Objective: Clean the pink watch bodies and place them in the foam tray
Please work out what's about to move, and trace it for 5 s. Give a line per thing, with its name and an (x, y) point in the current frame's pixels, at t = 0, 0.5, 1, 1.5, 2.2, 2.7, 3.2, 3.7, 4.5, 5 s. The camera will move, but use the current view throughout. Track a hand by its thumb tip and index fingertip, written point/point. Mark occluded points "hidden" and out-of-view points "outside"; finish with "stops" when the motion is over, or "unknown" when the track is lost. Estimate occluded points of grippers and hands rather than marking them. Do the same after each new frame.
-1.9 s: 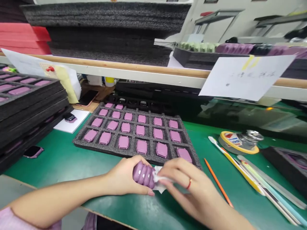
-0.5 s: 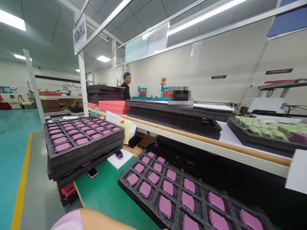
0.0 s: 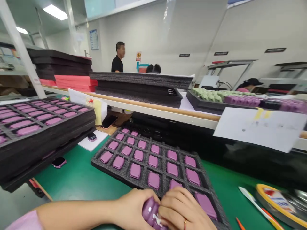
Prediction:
stack of pink watch bodies: (153, 213) (155, 214) (150, 211) (154, 216) (157, 218) (155, 217) (153, 206) (153, 208) (156, 217) (155, 213)
white cloth-wrapped cleaning tool: hidden (162, 216) (156, 222) (159, 218) (162, 213) (162, 210) outside stops
white wiping cloth: (173, 226) (173, 226) (173, 226) (173, 226) (173, 226) (173, 226) (173, 226) (166, 215) (162, 197) (175, 227)
left hand: outside/(157, 210) outside/(158, 212) outside/(161, 213) outside/(162, 214) outside/(163, 214) outside/(162, 213) outside/(159, 198) outside/(160, 203) outside/(159, 210) outside/(161, 203)

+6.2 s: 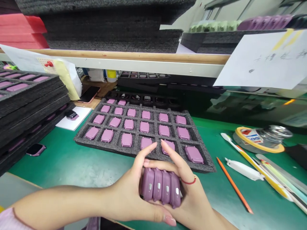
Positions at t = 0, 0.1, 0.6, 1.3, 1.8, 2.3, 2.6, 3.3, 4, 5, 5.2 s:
stack of pink watch bodies: (161, 187) (161, 187) (163, 189) (160, 185) (158, 186) (155, 183) (154, 184) (154, 190) (153, 188) (150, 192) (151, 186)
left hand: outside/(152, 143) outside/(152, 143) (165, 199)/(157, 147) (170, 197)/(161, 153) (170, 193)/(164, 162) (178, 214)/(167, 165) (178, 210)/(173, 172) (169, 212)/(168, 179) (161, 203)/(167, 178) (158, 201)/(164, 170) (156, 195)/(161, 167)
right hand: (147, 194)/(164, 144) (147, 194)/(165, 144) (149, 193)/(167, 144) (148, 188)/(161, 150) (147, 188)/(159, 150) (144, 190)/(154, 152) (144, 190)/(161, 153) (183, 167)/(163, 142) (175, 172)/(154, 150) (155, 200)/(154, 177) (155, 190)/(152, 172)

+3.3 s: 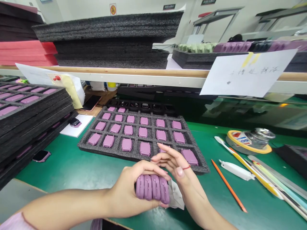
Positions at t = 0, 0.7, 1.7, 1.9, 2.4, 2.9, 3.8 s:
stack of pink watch bodies: (153, 188) (151, 187) (149, 190) (150, 185) (148, 185) (147, 181) (147, 183)
left hand: (166, 208)/(164, 177) (160, 201)/(164, 177) (157, 200)/(160, 170) (155, 194)/(158, 167) (154, 191)/(159, 167) (153, 186)/(159, 165) (160, 195)/(163, 175)
right hand: (176, 166)/(159, 145) (169, 170)/(151, 152) (153, 196)/(152, 176) (153, 188)/(150, 171) (153, 188)/(152, 170) (196, 192)/(189, 161) (159, 187)/(167, 191)

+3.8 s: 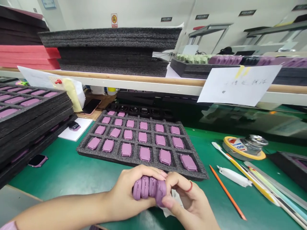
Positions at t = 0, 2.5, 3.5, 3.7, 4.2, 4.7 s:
stack of pink watch bodies: (149, 190) (137, 173) (141, 176) (141, 175) (142, 178) (141, 179)
white cloth-wrapped cleaning tool: (234, 177) (232, 171) (160, 181) (160, 179) (151, 177) (160, 185)
left hand: (162, 202)/(165, 181) (151, 183)/(145, 164) (155, 190)/(152, 173) (155, 191)/(151, 173) (158, 194)/(153, 174) (158, 194)/(152, 176)
right hand: (161, 194)/(169, 198) (218, 166)/(217, 160) (156, 177)/(150, 178) (156, 177)/(150, 178) (157, 180)/(150, 180) (156, 179)/(151, 180)

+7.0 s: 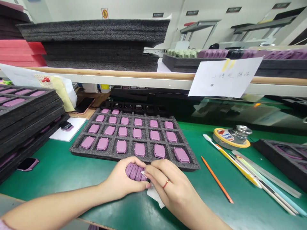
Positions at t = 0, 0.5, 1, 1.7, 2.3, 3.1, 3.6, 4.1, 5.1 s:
stack of pink watch bodies: (136, 172) (135, 171) (133, 171) (132, 175) (134, 180) (133, 180) (131, 177) stops
white cloth-wrapped cleaning tool: (145, 174) (193, 174) (227, 167) stops
white and yellow toothbrush: (230, 159) (230, 159) (219, 148) (160, 189) (173, 176) (180, 172) (195, 162) (215, 166) (215, 174)
left hand: (152, 187)/(145, 171) (149, 184)/(145, 168) (149, 181)/(144, 165) (148, 191)/(143, 169) (151, 196)/(144, 172) (151, 199)/(142, 169) (150, 200)/(141, 161) (151, 206)/(140, 166) (144, 187)/(137, 168)
right hand: (150, 173)/(142, 172) (184, 168)/(181, 168) (217, 147)/(220, 145) (174, 185)/(166, 181) (180, 186)/(172, 182) (180, 185)/(174, 177) (193, 169)/(189, 166) (214, 157)/(215, 164) (131, 172)/(133, 166)

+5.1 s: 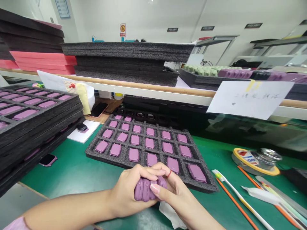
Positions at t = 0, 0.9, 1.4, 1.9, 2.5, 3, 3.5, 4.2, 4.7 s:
stack of pink watch bodies: (149, 190) (156, 192) (163, 192) (163, 192) (160, 192) (155, 189) (160, 190) (155, 190) (155, 197)
left hand: (161, 201)/(155, 180) (170, 206)/(165, 181) (169, 211)/(164, 165) (176, 229)/(179, 194) outside/(171, 193) (174, 223)/(164, 178) outside/(166, 181) (176, 220)/(168, 179) (168, 214)/(170, 187)
right hand: (151, 183)/(150, 177) (162, 220)/(147, 156) (145, 201)/(162, 151) (151, 200)/(167, 158) (149, 196)/(158, 157) (149, 188)/(157, 156) (148, 195)/(155, 161) (149, 220)/(165, 164) (200, 169)/(192, 184)

